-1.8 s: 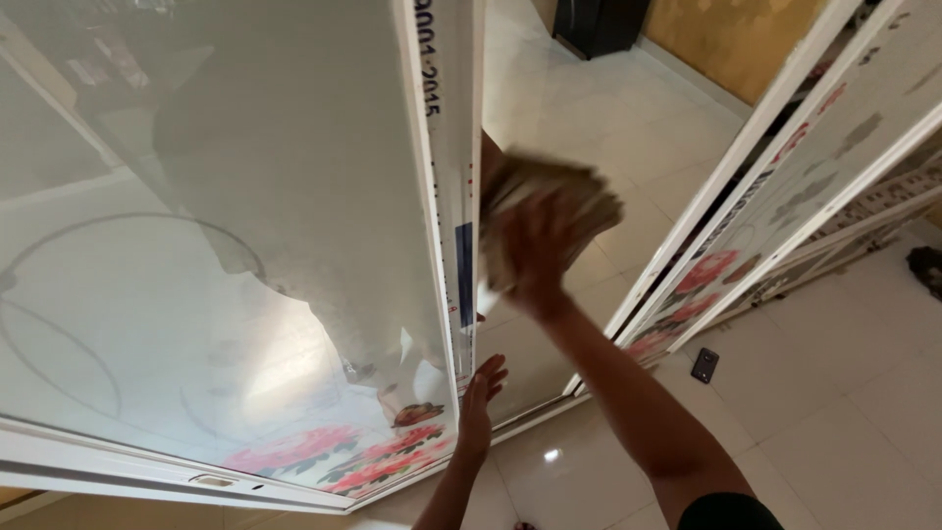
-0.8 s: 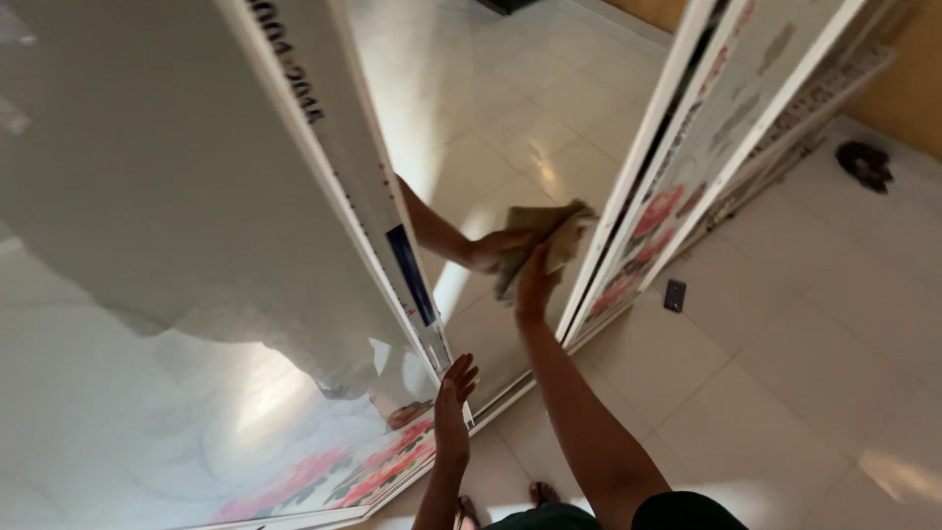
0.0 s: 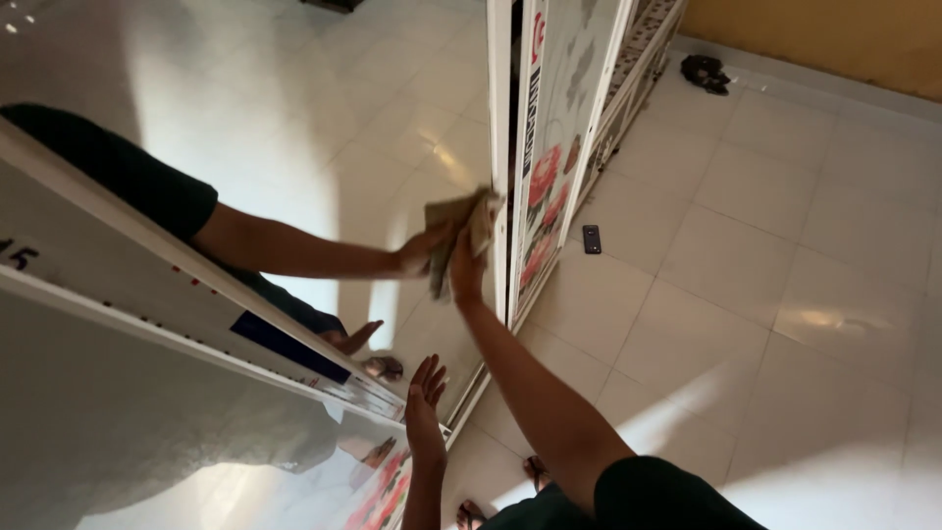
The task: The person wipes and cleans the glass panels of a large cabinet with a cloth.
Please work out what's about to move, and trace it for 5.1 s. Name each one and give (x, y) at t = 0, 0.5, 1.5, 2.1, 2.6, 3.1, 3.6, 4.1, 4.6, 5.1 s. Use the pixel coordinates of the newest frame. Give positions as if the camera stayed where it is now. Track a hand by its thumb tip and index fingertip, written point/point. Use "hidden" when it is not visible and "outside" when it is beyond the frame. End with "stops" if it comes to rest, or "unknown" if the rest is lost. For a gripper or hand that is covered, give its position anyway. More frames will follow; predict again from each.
folded beige cloth: (474, 233) (453, 160) (466, 166) (465, 173) (454, 204) (459, 210) (459, 198) (471, 239) (471, 146) (437, 223)
left hand: (414, 382)/(430, 357) (419, 378)/(435, 352) (408, 400)/(426, 375) (433, 380)/(447, 357) (459, 311)/(449, 286) (463, 306)/(448, 265) (450, 333)/(432, 294) (438, 364)/(432, 332) (423, 360)/(418, 331) (412, 370)/(414, 341)
right hand: (462, 225)/(483, 208) (418, 179)/(462, 138) (435, 175)/(482, 140) (430, 189)/(470, 149) (432, 214)/(440, 202) (425, 226)/(432, 207) (435, 204)/(481, 173) (448, 246)/(478, 218) (445, 161)/(474, 123) (400, 239)/(429, 199)

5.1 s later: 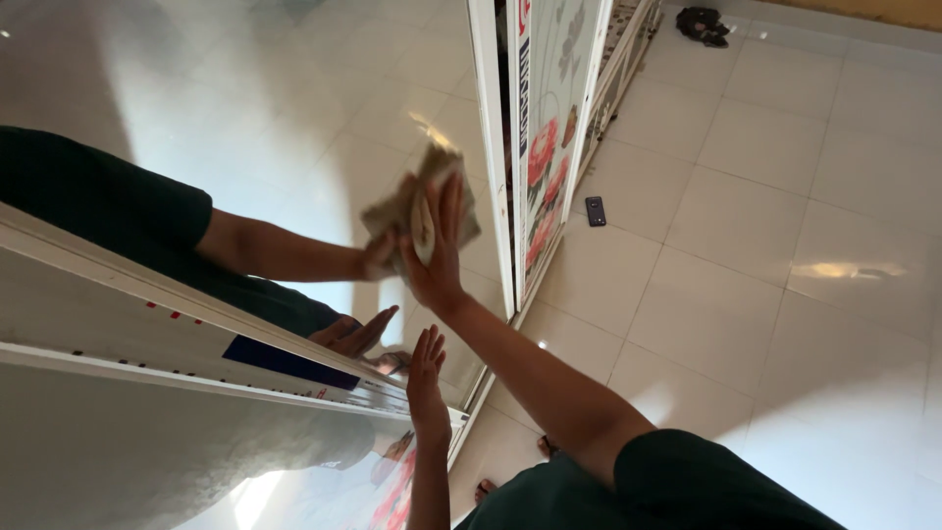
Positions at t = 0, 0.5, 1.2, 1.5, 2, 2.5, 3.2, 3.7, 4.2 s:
folded beige cloth: (437, 209) (484, 195) (424, 141) (424, 146) (424, 182) (426, 179) (466, 164) (406, 131) (450, 212)
left hand: (426, 361)/(426, 331) (426, 367)/(429, 336) (433, 367)/(437, 336) (441, 360)/(446, 329) (449, 294)/(434, 252) (463, 283)/(428, 237) (442, 361)/(414, 316) (420, 371)/(417, 335) (422, 372)/(414, 334)
right hand: (401, 229)/(426, 185) (465, 185)/(497, 164) (377, 186)/(420, 117) (375, 194)/(418, 121) (387, 219)/(408, 163) (378, 231)/(410, 164) (435, 186)/(469, 147) (368, 160)/(383, 113) (402, 233)/(420, 177)

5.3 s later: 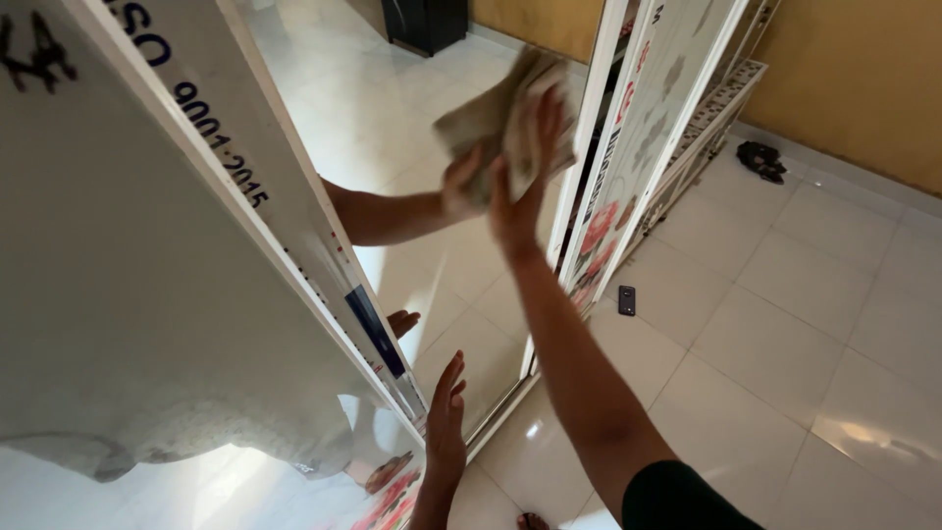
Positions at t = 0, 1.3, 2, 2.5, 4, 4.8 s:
folded beige cloth: (536, 125) (483, 176) (504, 158) (546, 9) (579, 16) (435, 242)
right hand: (509, 164)/(546, 107) (444, 199)/(466, 152) (458, 184)/(496, 125) (488, 66)/outside (530, 54)/outside (400, 287)/(374, 266)

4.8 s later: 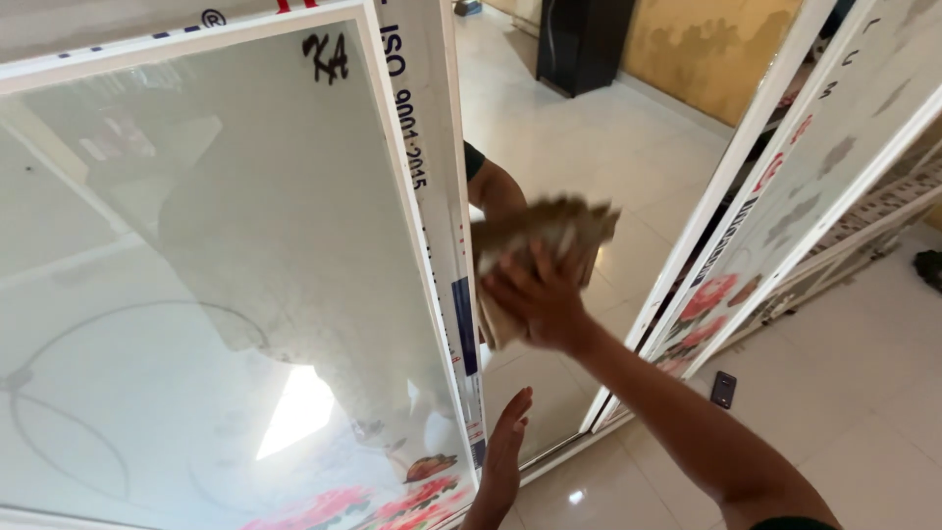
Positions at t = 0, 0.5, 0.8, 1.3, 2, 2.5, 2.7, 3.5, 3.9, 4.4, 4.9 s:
folded beige cloth: (542, 268) (545, 145) (534, 265) (550, 254) (536, 343) (664, 174) (661, 210) (681, 220) (605, 330) (651, 255) (611, 333)
left hand: (518, 422)/(525, 391) (524, 424)/(529, 393) (519, 426)/(524, 396) (521, 436)/(528, 407) (521, 445)/(529, 418) (524, 436)/(532, 410) (523, 435)/(530, 409) (522, 427)/(529, 403) (509, 422)/(521, 397) (518, 405)/(530, 379) (524, 405)/(543, 373)
right hand: (499, 300)/(483, 275) (472, 206)/(465, 153) (488, 298)/(476, 271) (493, 298)/(485, 268) (516, 371)/(494, 359) (583, 233)/(633, 172) (582, 248)/(616, 191) (585, 286)/(602, 267) (609, 318)/(606, 314) (624, 263)/(666, 239) (609, 326)/(605, 322)

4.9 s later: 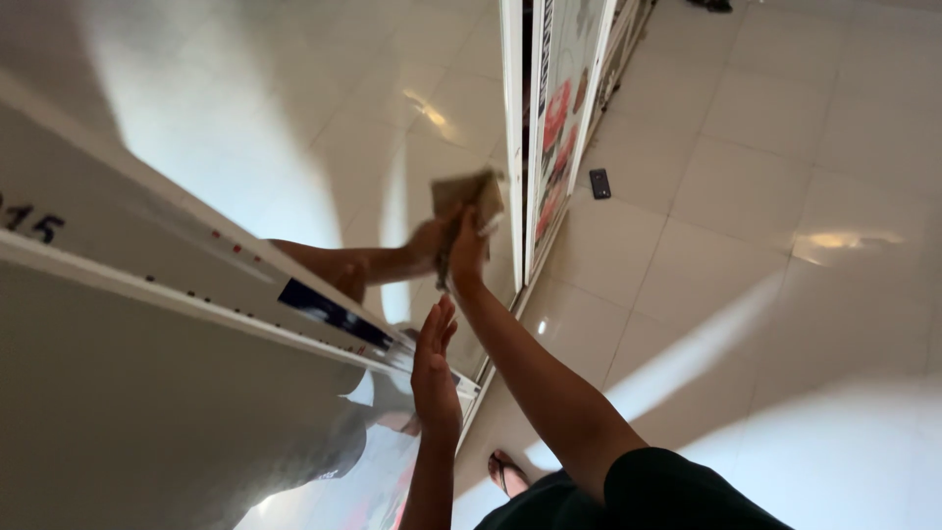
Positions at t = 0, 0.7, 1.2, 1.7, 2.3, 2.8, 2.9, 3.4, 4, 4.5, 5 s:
folded beige cloth: (480, 213) (483, 271) (470, 242) (447, 245) (453, 235) (489, 188) (498, 208) (449, 95) (489, 228) (475, 119) (478, 203)
left hand: (434, 354)/(435, 306) (430, 365)/(432, 307) (465, 314)/(459, 249) (443, 321)/(428, 261) (439, 349)/(428, 310) (441, 348)/(434, 309) (443, 352)/(436, 311) (456, 349)/(453, 312) (448, 357)/(441, 320) (449, 363)/(440, 326) (448, 363)/(445, 327)
right hand: (473, 209)/(469, 205) (474, 263)/(457, 264) (465, 280)/(445, 282) (467, 276)/(452, 277) (441, 247)/(444, 231) (479, 195)/(476, 192) (492, 205)/(481, 209) (429, 136)/(452, 90) (481, 226)/(478, 216) (451, 124)/(495, 94) (456, 216)/(472, 173)

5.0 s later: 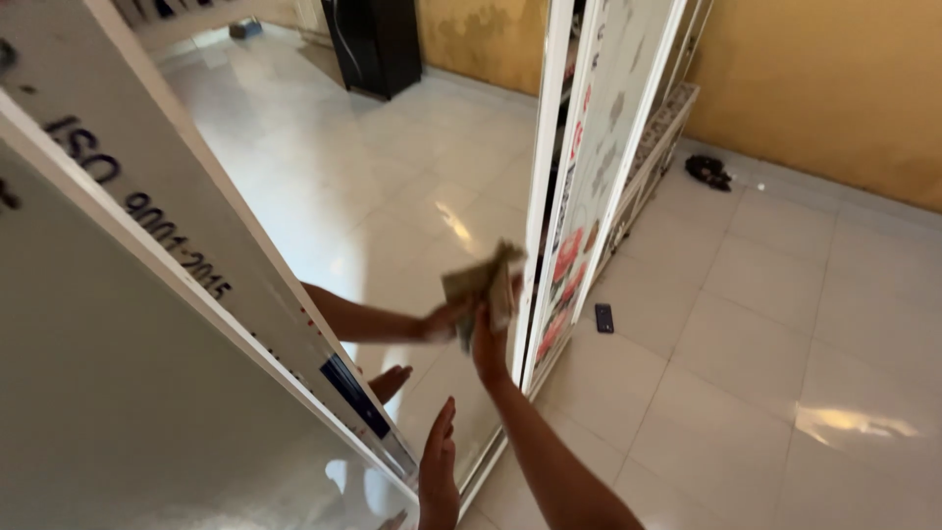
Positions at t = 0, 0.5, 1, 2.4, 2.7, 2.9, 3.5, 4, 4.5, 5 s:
folded beige cloth: (500, 291) (501, 310) (489, 304) (517, 226) (449, 262) (424, 244) (470, 177) (496, 140) (442, 204) (504, 110)
left hand: (446, 435)/(447, 402) (467, 417)/(463, 388) (494, 339)/(483, 320) (474, 407)/(452, 372) (463, 404)/(449, 371) (465, 409)/(452, 375) (454, 413)/(440, 380) (461, 409)/(449, 378) (451, 409)/(440, 378) (459, 408)/(449, 376)
right hand: (480, 299)/(499, 266) (478, 324)/(507, 297) (476, 328)/(491, 289) (494, 234)/(536, 214) (398, 300)/(420, 239) (383, 304)/(387, 246) (422, 215)/(453, 147) (457, 178)/(472, 122) (382, 243)/(421, 181) (463, 153)/(487, 93)

